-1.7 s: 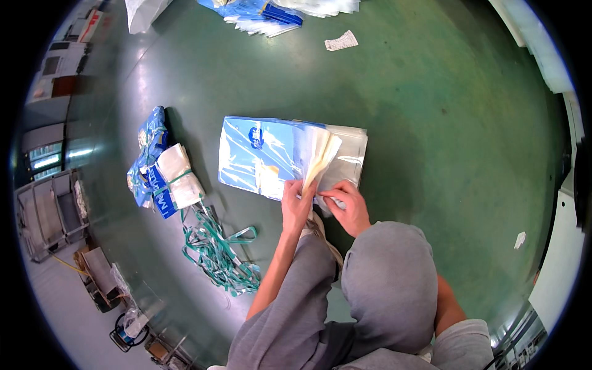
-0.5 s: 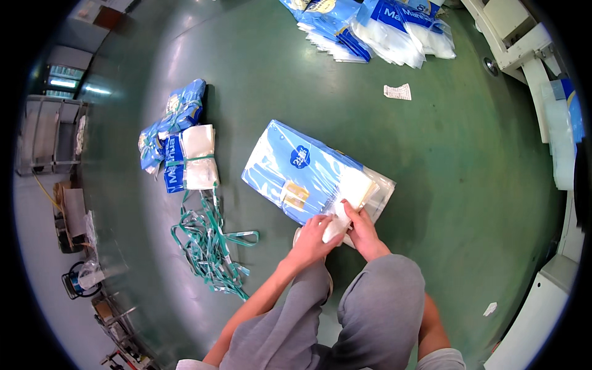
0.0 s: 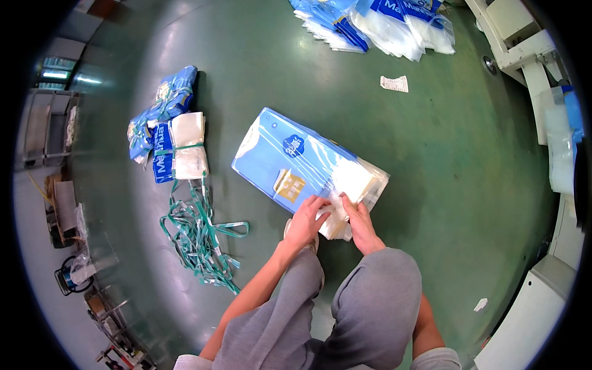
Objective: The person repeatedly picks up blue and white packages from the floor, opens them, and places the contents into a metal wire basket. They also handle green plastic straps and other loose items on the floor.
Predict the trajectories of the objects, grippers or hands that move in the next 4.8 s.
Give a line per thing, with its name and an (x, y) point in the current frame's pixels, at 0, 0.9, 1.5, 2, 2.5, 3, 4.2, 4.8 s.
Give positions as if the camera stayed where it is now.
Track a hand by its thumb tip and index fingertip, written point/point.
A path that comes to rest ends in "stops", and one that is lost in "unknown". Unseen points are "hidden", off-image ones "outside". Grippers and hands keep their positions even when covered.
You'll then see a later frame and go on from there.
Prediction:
stack of long blue and white plastic packaging bags: (305, 171) (305, 169) (301, 167) (301, 165) hidden hidden hidden (343, 129)
left hand: (329, 215)/(329, 205) (328, 228)/(334, 212) (330, 190)/(329, 168) (307, 162)/(317, 137) (298, 127)/(342, 101) (224, 322)/(214, 299) (239, 333)/(224, 331) (229, 369)/(222, 369)
right hand: (345, 198)/(341, 196) (336, 208)/(340, 199) (340, 205)/(339, 187) (328, 181)/(316, 162) unknown

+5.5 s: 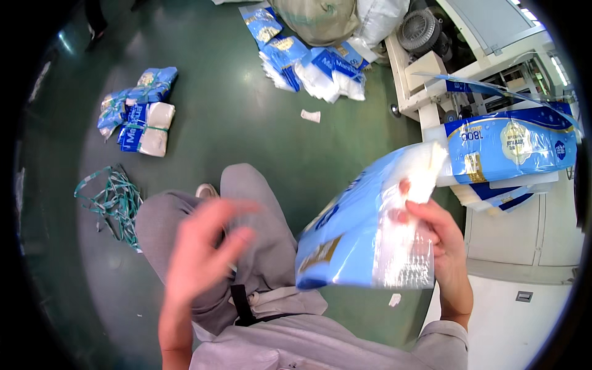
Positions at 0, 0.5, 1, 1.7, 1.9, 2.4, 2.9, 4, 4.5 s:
stack of long blue and white plastic packaging bags: (361, 227) (402, 187) (399, 150) (352, 67) (399, 12) (362, 186) hidden (356, 246) (436, 180)
left hand: (250, 236)/(253, 212) (295, 190)/(332, 164) (302, 125)/(317, 105) (185, 190)/(183, 184) (179, 204)/(178, 206) (194, 182)/(189, 189) (208, 194)/(198, 203) (243, 233)/(232, 195) (400, 197)/(398, 86)
right hand: (412, 206)/(403, 188) (503, 208)/(499, 184) unknown

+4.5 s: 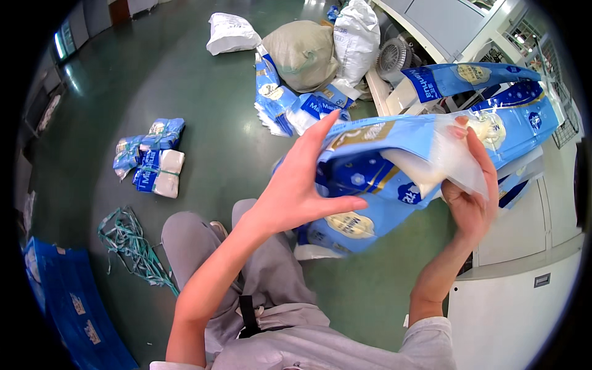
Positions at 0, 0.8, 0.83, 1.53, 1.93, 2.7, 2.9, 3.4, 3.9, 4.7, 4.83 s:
stack of long blue and white plastic packaging bags: (379, 176) (379, 153) (377, 151) (289, 61) (306, 149) (255, 128) (248, 125) (288, 225) (333, 216) (379, 179) (370, 185)
left hand: (352, 193)/(335, 117) (299, 197)/(309, 191) (295, 200)/(305, 194) (204, 222)/(199, 224) (213, 219)/(207, 220) (230, 240)/(221, 234) (230, 256)/(224, 247) (213, 240)/(207, 234) (290, 245)/(292, 205) (312, 184)/(320, 178) (315, 197)/(323, 189)
right hand: (471, 133)/(453, 115) (517, 99)/(503, 79) (515, 94)/(499, 75) outside (425, 192)/(405, 176) unknown

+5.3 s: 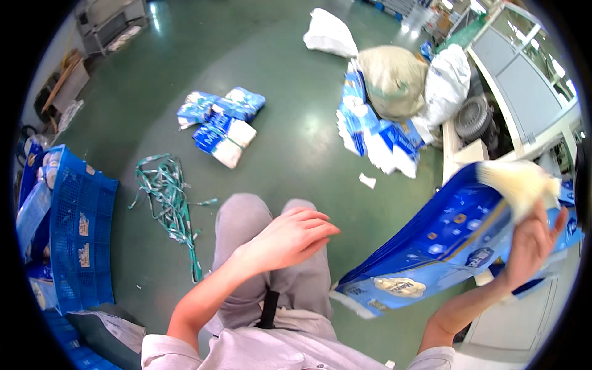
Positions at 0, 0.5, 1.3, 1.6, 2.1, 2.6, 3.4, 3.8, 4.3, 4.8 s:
stack of long blue and white plastic packaging bags: (439, 242) (406, 106) (436, 276) (370, 215) (312, 166) (320, 168) (525, 209) (539, 198) (507, 278) (564, 267)
left hand: (324, 241)/(334, 230) (278, 216)/(275, 209) (292, 213)/(291, 208) (308, 218)/(306, 212) (282, 246)/(286, 238) (272, 224)/(273, 216) (371, 302)/(375, 275) outside/(453, 297) (399, 342)/(424, 312) (553, 299)/(559, 239)
right hand: (559, 208)/(548, 183) (520, 98)/(507, 90) (497, 307)/(497, 297) unknown

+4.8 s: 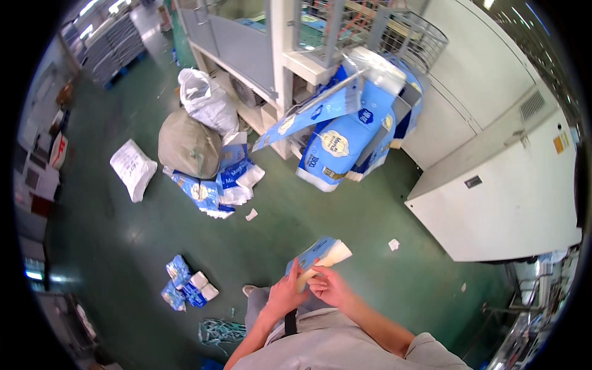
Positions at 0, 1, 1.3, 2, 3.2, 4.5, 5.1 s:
stack of long blue and white plastic packaging bags: (316, 257) (285, 233) (277, 211) (268, 152) (295, 159) (323, 145) (326, 135)
left hand: (305, 290)/(294, 259) (274, 241)/(275, 234) (262, 216)/(264, 210) (247, 123)/(249, 115) (293, 118)/(292, 116) (335, 91)/(335, 83) (337, 84)/(343, 79)
right hand: (314, 270)/(315, 263) (294, 256)/(292, 245) (270, 213)/(276, 195) (259, 134)/(265, 120) (309, 129)/(314, 119) (347, 98)/(353, 97) (347, 97)/(351, 94)

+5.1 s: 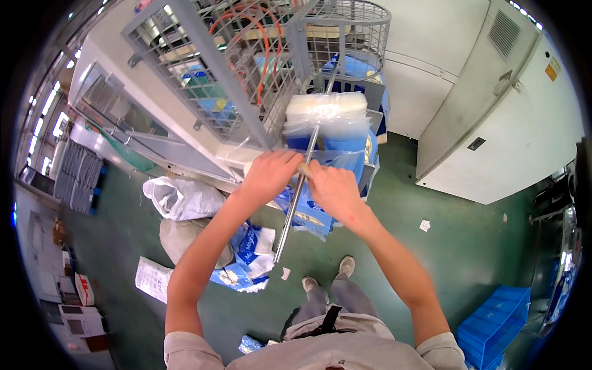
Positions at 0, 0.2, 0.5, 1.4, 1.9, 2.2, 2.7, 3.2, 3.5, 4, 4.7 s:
stack of long blue and white plastic packaging bags: (313, 199) (315, 203) (310, 198) (317, 184) (335, 181) (335, 181) (335, 181) hidden hidden hidden hidden
folded bundle of blue and white bags tied with green strap: (274, 351) (274, 351) (274, 351) (274, 351) (274, 351) (274, 351) (274, 351) (279, 354) (282, 352) (295, 320) (303, 310)
left hand: (295, 171)/(298, 162) (295, 160)/(301, 152) (301, 130)/(311, 121) (303, 125)/(298, 111) (247, 288)/(241, 284) (305, 363)/(304, 366) (323, 360)/(323, 361) (278, 348)/(272, 354) (275, 348)/(278, 350) (294, 332)/(295, 330) (306, 307)/(300, 306)
right hand: (314, 180)/(317, 174) (315, 171)/(319, 164) (320, 138)/(324, 131) (336, 126)/(336, 111) (372, 219)/(374, 215) (376, 321)/(388, 320) (352, 327)/(356, 324) (318, 316)/(319, 315) (316, 322)/(316, 322) (313, 317)/(303, 322) (300, 304)/(301, 301)

